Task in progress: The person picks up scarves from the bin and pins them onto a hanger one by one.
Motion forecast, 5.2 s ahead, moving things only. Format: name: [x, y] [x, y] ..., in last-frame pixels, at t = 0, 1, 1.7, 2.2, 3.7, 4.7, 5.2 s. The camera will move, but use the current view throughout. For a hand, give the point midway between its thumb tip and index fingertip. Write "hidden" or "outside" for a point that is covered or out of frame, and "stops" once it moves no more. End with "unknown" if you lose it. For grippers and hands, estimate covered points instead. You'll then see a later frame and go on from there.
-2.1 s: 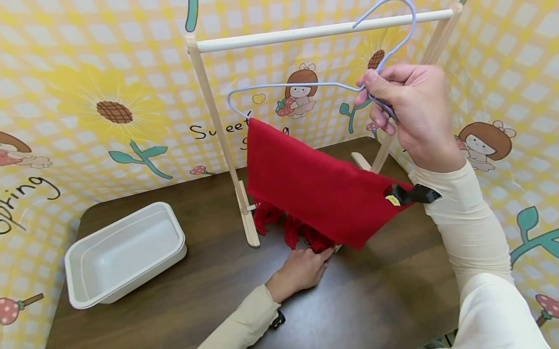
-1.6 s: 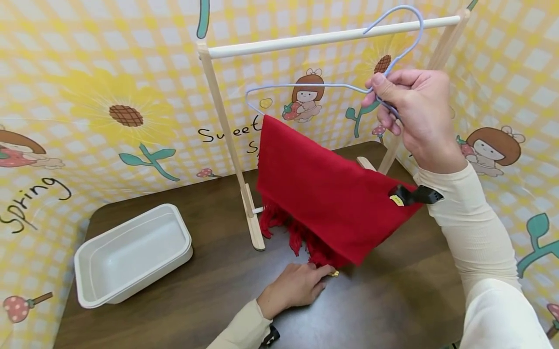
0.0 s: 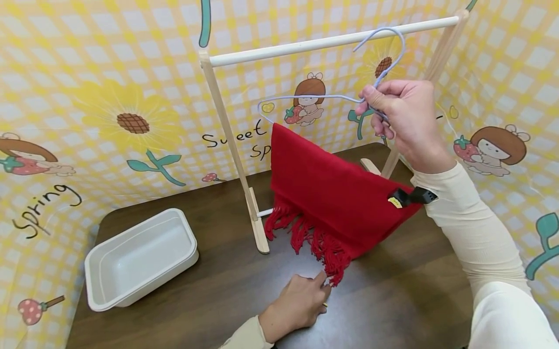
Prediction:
light blue wire hanger: [359, 101] [350, 107] [352, 113] [352, 116] [353, 125] [351, 126] [350, 129]
red fringed scarf: [334, 201] [339, 209] [342, 210] [345, 212] [345, 218] stops
yellow clothespin: [325, 304] hidden [309, 274] [297, 257] [277, 193] [276, 170] [278, 163]
left hand: [316, 298] [317, 300] [305, 276] [290, 258] [264, 187] [263, 162] [263, 154]
right hand: [351, 97] [340, 104] [343, 111] [344, 116] [343, 122] stops

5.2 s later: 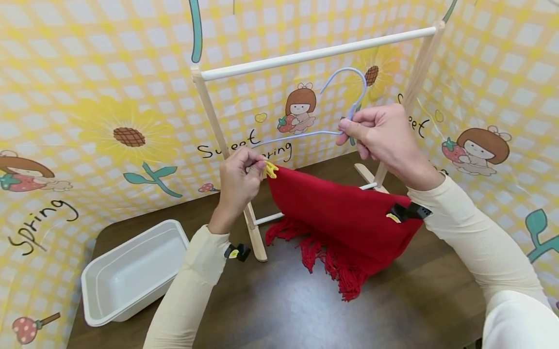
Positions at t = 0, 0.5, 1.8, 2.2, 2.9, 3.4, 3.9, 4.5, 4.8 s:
light blue wire hanger: [337, 134] [331, 137] [325, 144] [333, 130] [328, 115] [321, 116] [313, 126] stops
red fringed scarf: [339, 223] [336, 223] [335, 227] [334, 219] [323, 209] [313, 200] [306, 204] [314, 212] [314, 211]
yellow clothespin: [271, 170] [270, 170] [272, 172] [276, 158] [265, 145] [258, 142] [253, 151] [260, 152] [261, 153]
left hand: [256, 162] [256, 161] [256, 170] [275, 218] [363, 283] [341, 247] [335, 245] [339, 275] [330, 281]
right hand: [329, 132] [323, 134] [317, 141] [325, 127] [321, 111] [315, 116] [308, 123] stops

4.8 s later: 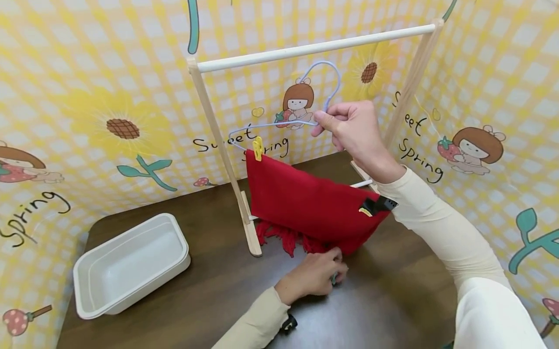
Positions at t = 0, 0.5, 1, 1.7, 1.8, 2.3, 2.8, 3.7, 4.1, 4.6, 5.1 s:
light blue wire hanger: [314, 124] [314, 126] [312, 128] [318, 131] [319, 131] [320, 131] [321, 133] stops
red fringed scarf: [310, 207] [312, 212] [312, 212] [316, 213] [316, 213] [315, 214] [318, 216] stops
yellow clothespin: [258, 148] [256, 150] [253, 155] [259, 158] [260, 157] [261, 157] [263, 158] [263, 161] stops
teal clothespin: [335, 279] [335, 282] [335, 289] hidden hidden hidden hidden [322, 253] [318, 248] [314, 245] [311, 247]
left hand: [324, 277] [321, 279] [324, 286] [324, 284] [325, 285] [325, 285] [321, 281] [316, 255] [313, 249] [308, 248] [306, 249]
right hand: [305, 123] [304, 125] [303, 126] [308, 126] [308, 126] [310, 128] [311, 129] stops

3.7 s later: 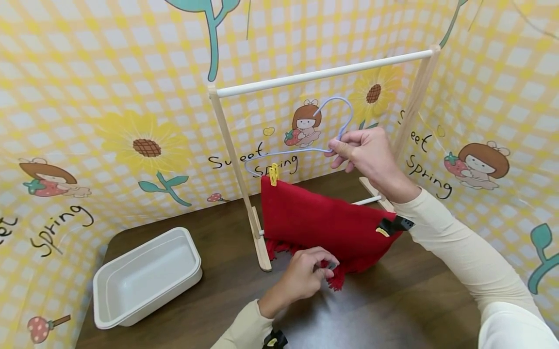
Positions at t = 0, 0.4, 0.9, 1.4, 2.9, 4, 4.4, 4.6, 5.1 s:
red fringed scarf: [326, 227] [328, 225] [330, 225] [329, 225] [333, 227] [338, 228] [339, 228] [340, 227] [343, 225]
teal clothespin: [331, 266] [327, 259] [323, 257] [321, 259] [320, 253] [324, 251] [326, 242] [327, 241] [328, 238]
left hand: [326, 267] [323, 261] [317, 260] [315, 260] [313, 252] [319, 239] [321, 230] [322, 230] [322, 225]

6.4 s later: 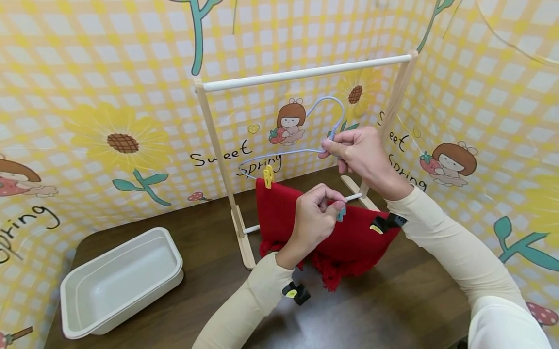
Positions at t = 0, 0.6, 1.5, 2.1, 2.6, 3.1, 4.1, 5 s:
light blue wire hanger: [321, 151] [319, 153] [318, 155] [316, 156] [316, 156] stops
red fringed scarf: [341, 233] [295, 220] [297, 222] [298, 222] [301, 223] [303, 224] [304, 228] [298, 226]
yellow clothespin: [268, 176] [267, 178] [265, 181] stops
teal clothespin: [341, 213] [351, 212] [361, 212] [363, 212] [367, 215] [370, 215] hidden [370, 216]
left hand: [334, 201] [343, 198] [351, 199] [353, 200] [357, 201] [359, 202] [360, 208] [355, 208]

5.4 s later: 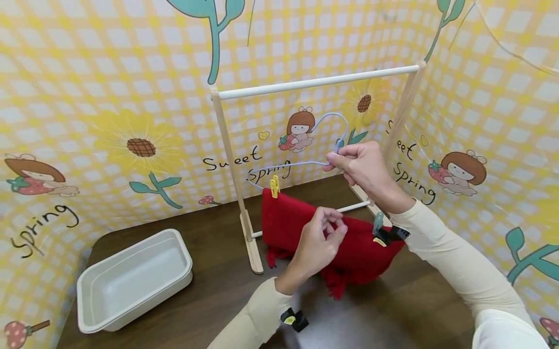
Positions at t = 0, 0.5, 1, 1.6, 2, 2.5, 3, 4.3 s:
light blue wire hanger: [327, 165] [332, 162] [339, 154] [352, 135] [361, 128] [372, 119] [376, 111] [374, 109]
red fringed scarf: [347, 246] [333, 236] [333, 230] [345, 220] [355, 217] [364, 212] [368, 207] [366, 200]
yellow clothespin: [275, 186] [280, 182] [287, 172] [298, 154] [307, 148] [317, 140] [323, 133] [329, 129]
teal clothespin: [377, 224] [381, 222] [386, 216] [395, 201] [404, 194] [416, 183] [419, 175] [413, 168]
left hand: [334, 222] [310, 246] [286, 275] [276, 291] [277, 298] [282, 307] [282, 309] [283, 318]
right hand: [317, 160] [322, 157] [329, 149] [341, 132] [350, 124] [361, 113] [364, 105] [361, 103]

